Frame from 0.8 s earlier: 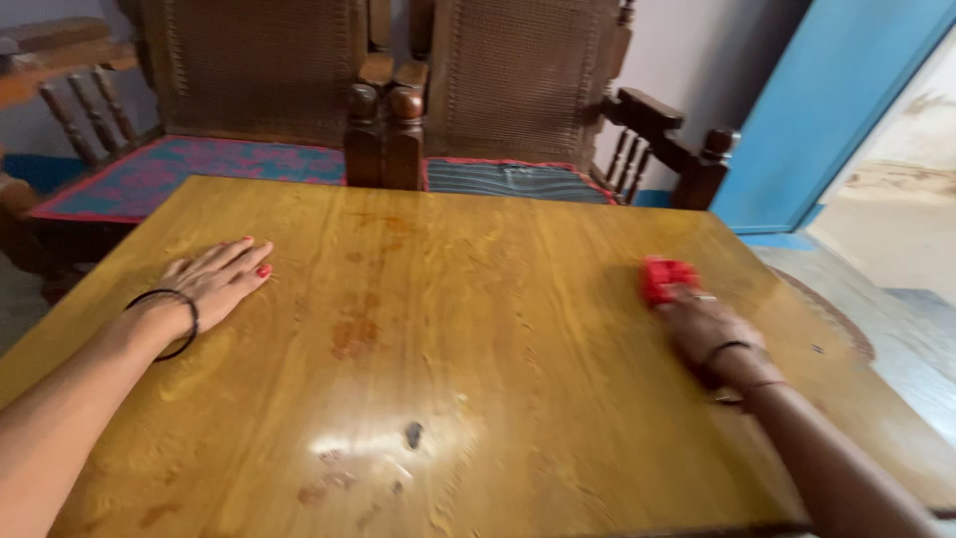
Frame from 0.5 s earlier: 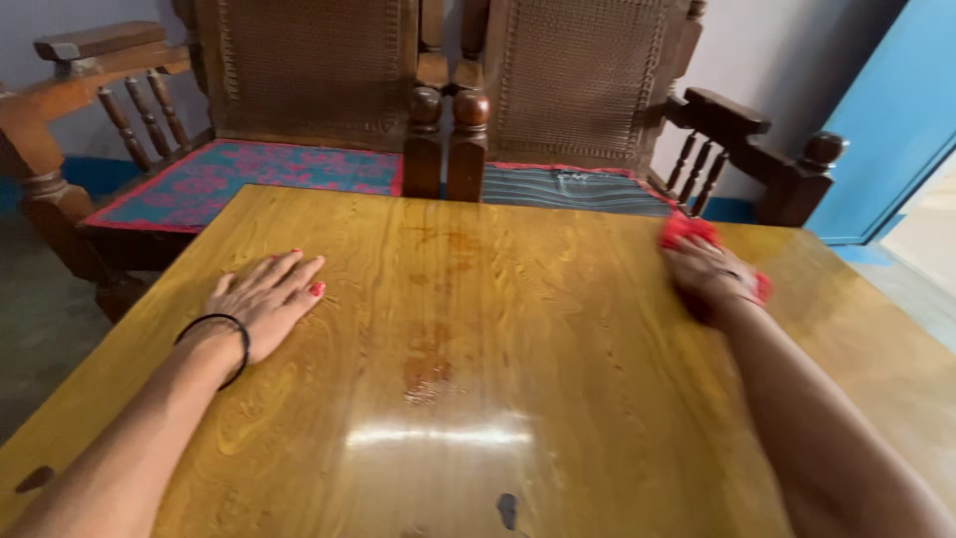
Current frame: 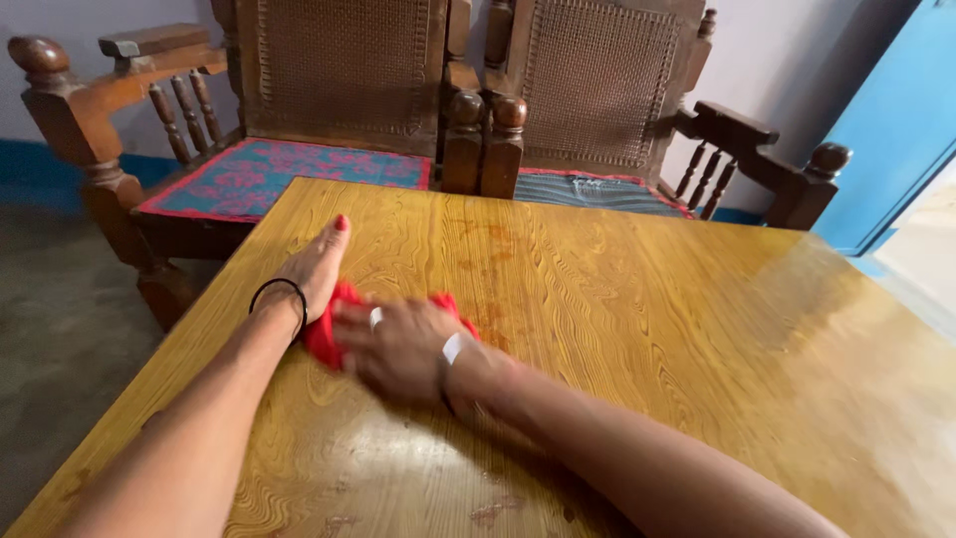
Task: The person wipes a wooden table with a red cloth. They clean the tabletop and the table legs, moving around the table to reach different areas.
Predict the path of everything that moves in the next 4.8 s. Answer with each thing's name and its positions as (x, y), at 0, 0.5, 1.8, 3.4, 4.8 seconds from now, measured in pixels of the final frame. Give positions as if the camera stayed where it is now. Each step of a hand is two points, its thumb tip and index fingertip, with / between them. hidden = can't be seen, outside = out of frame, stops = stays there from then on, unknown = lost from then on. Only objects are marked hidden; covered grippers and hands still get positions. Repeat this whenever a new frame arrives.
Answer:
red cloth: (376, 326) (601, 244) (373, 186) (490, 268) (523, 260)
left hand: (347, 230)/(340, 227) (360, 277)/(358, 244) (346, 239)/(308, 207) (364, 257)/(356, 245) (364, 258)/(354, 245)
right hand: (358, 365)/(347, 341) (571, 244)/(572, 227) (356, 191)/(356, 179) (483, 283)/(478, 267) (512, 277)/(512, 282)

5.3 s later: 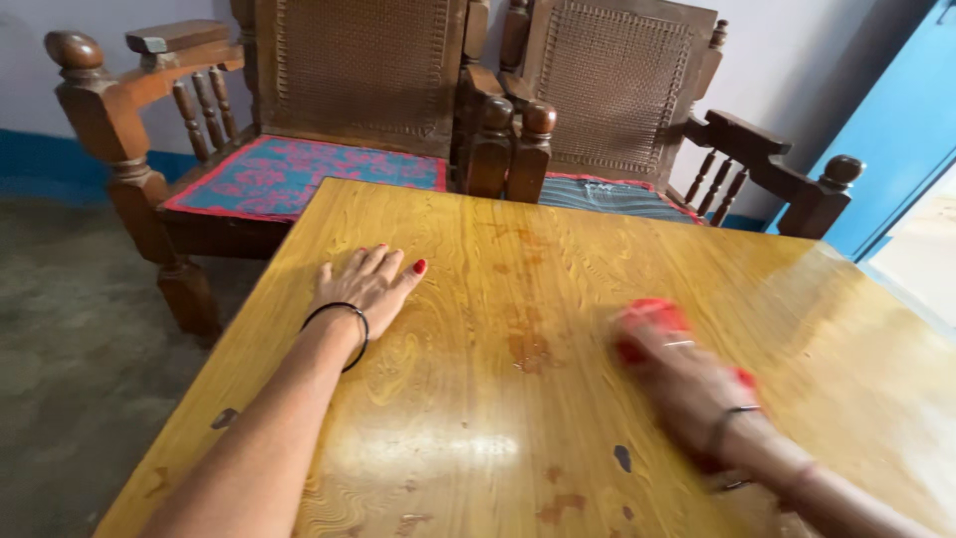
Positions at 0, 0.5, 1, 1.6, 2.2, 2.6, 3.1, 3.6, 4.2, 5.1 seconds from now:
red cloth: (669, 341) (632, 260) (617, 346) (790, 324) (954, 425) stops
left hand: (419, 270)/(396, 248) (411, 260)/(394, 247) (417, 264)/(394, 250) (416, 269)/(388, 243) (555, 224)/(492, 136) (514, 243)/(443, 172) (553, 276)/(490, 187) (569, 288)/(510, 198) (573, 292)/(516, 202) (571, 292)/(516, 204)
right hand: (650, 374)/(637, 328) (596, 260)/(588, 257) (577, 371)/(574, 356) (743, 324)/(738, 305) (806, 230)/(906, 188) (816, 240)/(915, 204) (790, 242)/(872, 190) (771, 240)/(849, 191) (747, 241)/(816, 188) (753, 240)/(820, 186)

